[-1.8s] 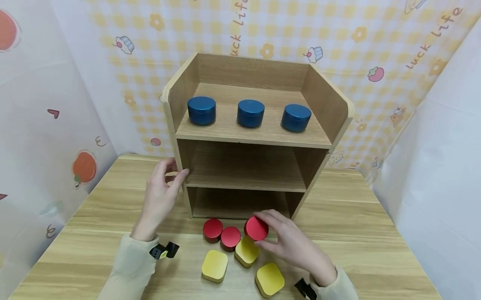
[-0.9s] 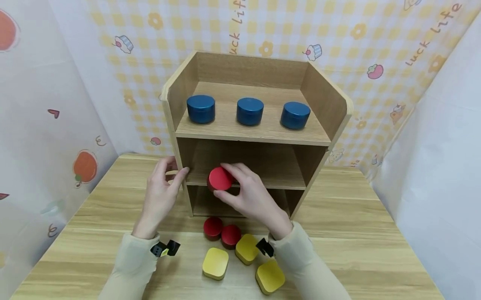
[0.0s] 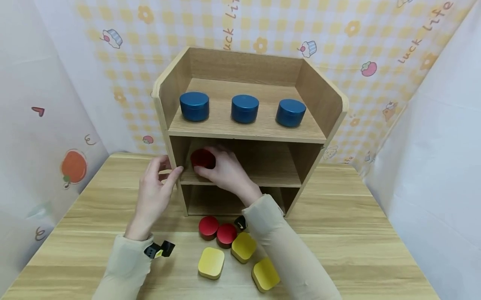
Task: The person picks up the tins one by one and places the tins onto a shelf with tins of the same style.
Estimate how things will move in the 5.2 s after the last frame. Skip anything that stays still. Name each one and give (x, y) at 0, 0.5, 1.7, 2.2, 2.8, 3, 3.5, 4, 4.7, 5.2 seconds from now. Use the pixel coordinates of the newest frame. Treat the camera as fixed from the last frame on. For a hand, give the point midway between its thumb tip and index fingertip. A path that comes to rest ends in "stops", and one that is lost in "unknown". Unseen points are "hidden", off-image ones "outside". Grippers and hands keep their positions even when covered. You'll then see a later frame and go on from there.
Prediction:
round red tin: (227, 235) (227, 235) (227, 235) (227, 235) (227, 235) (227, 235) (227, 235) (227, 235) (228, 231) (231, 224)
right hand: (196, 159) (196, 159) (222, 185) (229, 213) (226, 222) (226, 226) (223, 231) (222, 236) (222, 233) (225, 227)

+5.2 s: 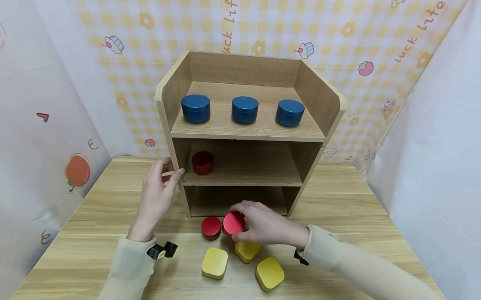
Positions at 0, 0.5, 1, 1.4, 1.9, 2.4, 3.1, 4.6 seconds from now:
round red tin: (234, 223) (240, 201) (244, 179) (247, 168) (244, 163) stops
right hand: (228, 227) (234, 204) (239, 179) (240, 166) (238, 159) (238, 158) (233, 159) (213, 222)

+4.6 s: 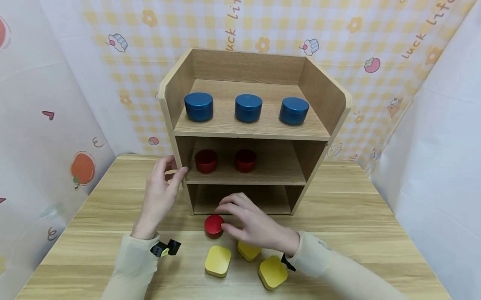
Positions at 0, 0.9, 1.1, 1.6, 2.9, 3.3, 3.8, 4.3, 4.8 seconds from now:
round red tin: (214, 226) (215, 226) (214, 225) (215, 226) (236, 206) (264, 182) (277, 167) (280, 162) (282, 163)
right hand: (216, 221) (208, 225) (208, 226) (209, 228) (230, 208) (261, 181) (273, 163) (276, 158) (279, 158)

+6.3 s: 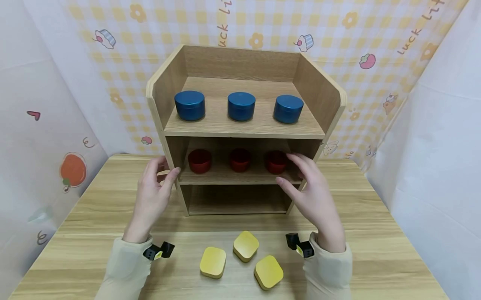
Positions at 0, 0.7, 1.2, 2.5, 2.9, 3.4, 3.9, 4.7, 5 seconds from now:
square yellow tin: (268, 272) (268, 272) (268, 272) (268, 272) (268, 272) (268, 275) (267, 264) (228, 217) (212, 214)
right hand: (280, 168) (286, 180) (270, 206) (266, 260) (266, 270) (267, 277) (264, 264) (225, 219) (210, 214)

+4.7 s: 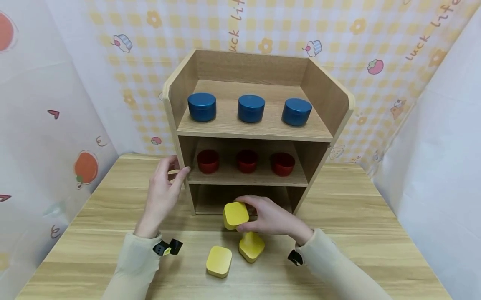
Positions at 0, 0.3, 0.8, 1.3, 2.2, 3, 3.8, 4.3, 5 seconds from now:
square yellow tin: (235, 216) (220, 212) (213, 205) (211, 199) (206, 197) stops
right hand: (232, 217) (217, 213) (210, 206) (208, 199) (203, 193) (202, 191) (217, 206) (239, 229) (247, 250)

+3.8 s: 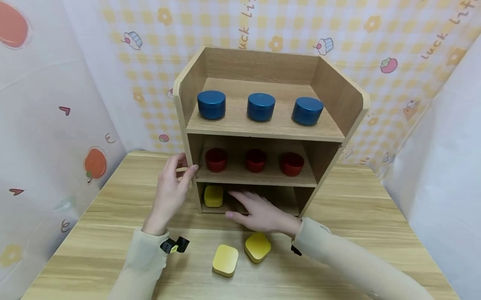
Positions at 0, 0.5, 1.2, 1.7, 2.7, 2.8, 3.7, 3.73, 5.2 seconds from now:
square yellow tin: (257, 247) (257, 247) (257, 249) (257, 250) (252, 213) (252, 210) (251, 196) stops
right hand: (225, 205) (246, 228) (253, 249) (254, 250) (249, 215) (248, 211) (249, 196) stops

